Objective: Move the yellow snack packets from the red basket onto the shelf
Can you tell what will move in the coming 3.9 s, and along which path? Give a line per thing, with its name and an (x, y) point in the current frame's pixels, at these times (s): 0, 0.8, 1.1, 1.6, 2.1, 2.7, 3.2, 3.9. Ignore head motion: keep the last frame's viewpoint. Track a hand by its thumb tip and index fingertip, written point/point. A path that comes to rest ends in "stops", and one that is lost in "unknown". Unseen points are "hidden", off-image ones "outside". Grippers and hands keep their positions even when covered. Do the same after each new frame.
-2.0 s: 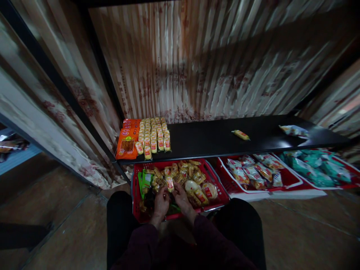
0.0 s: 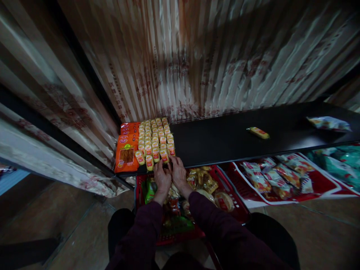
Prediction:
left hand: (164, 170)/(162, 161) (165, 168)/(163, 158) (165, 168)/(164, 159) (165, 170)/(164, 159) (165, 170)/(164, 159) (166, 172)/(164, 160) (168, 182)/(168, 172) (171, 215)/(174, 213)
right hand: (171, 164)/(168, 156) (172, 165)/(168, 156) (172, 165)/(168, 156) (171, 163)/(168, 156) (172, 164)/(168, 157) (171, 165)/(167, 159) (173, 179)/(168, 172) (183, 204)/(179, 202)

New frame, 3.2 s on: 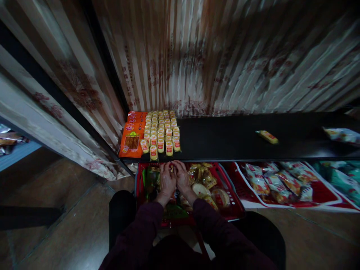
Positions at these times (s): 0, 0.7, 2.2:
left hand: (170, 172)/(171, 163) (168, 203)/(171, 201) (169, 199)/(170, 192)
right hand: (176, 170)/(171, 163) (181, 195)/(177, 193) (173, 193)/(171, 189)

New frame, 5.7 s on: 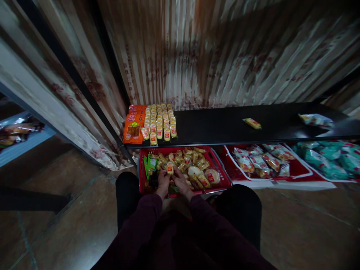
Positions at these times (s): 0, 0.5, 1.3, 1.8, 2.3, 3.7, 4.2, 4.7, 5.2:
yellow snack packet with red label: (170, 168) (171, 168) (171, 164) (171, 162) (171, 161) (168, 167) (167, 168) (168, 160) (170, 160)
left hand: (170, 175)/(167, 173) (170, 175)/(168, 172) (170, 172)/(169, 168) (169, 170)/(168, 167) (171, 167)/(169, 163) (166, 169)/(166, 166) unknown
right hand: (170, 174)/(169, 168) (172, 174)/(170, 167) (173, 171)/(173, 163) (172, 169)/(173, 161) (173, 168)/(173, 161) (173, 171)/(169, 165) (172, 171)/(168, 164) (170, 166)/(169, 164) (169, 164)/(169, 163)

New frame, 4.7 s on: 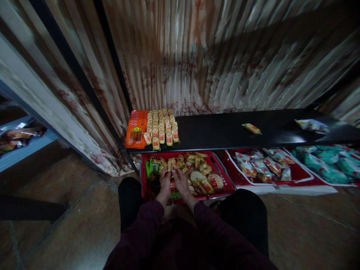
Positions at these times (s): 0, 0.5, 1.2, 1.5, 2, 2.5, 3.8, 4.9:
yellow snack packet with red label: (171, 165) (173, 165) (166, 148) (165, 144) (164, 142) (165, 143) (164, 143) (163, 140)
right hand: (174, 171)/(172, 169) (173, 169)/(172, 167) (167, 152)/(168, 148) (165, 148)/(167, 145) (165, 146)/(167, 141) (166, 146)/(168, 143) (165, 146)/(166, 142) (164, 145)/(165, 142)

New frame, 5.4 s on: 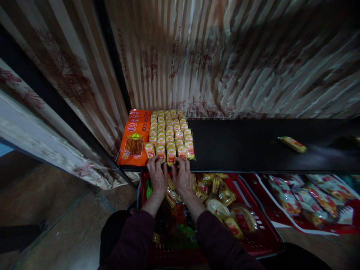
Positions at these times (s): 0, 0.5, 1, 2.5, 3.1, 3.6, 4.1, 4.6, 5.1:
left hand: (164, 164)/(164, 159) (163, 165)/(165, 161) (162, 166)/(166, 161) (174, 194)/(177, 188) (170, 184)/(169, 182) (177, 187)/(178, 185) unknown
right hand: (174, 165)/(175, 159) (174, 166)/(172, 159) (175, 169)/(172, 161) (183, 195)/(178, 187) (174, 195)/(170, 183) (181, 187)/(182, 185) (185, 192)/(183, 189) stops

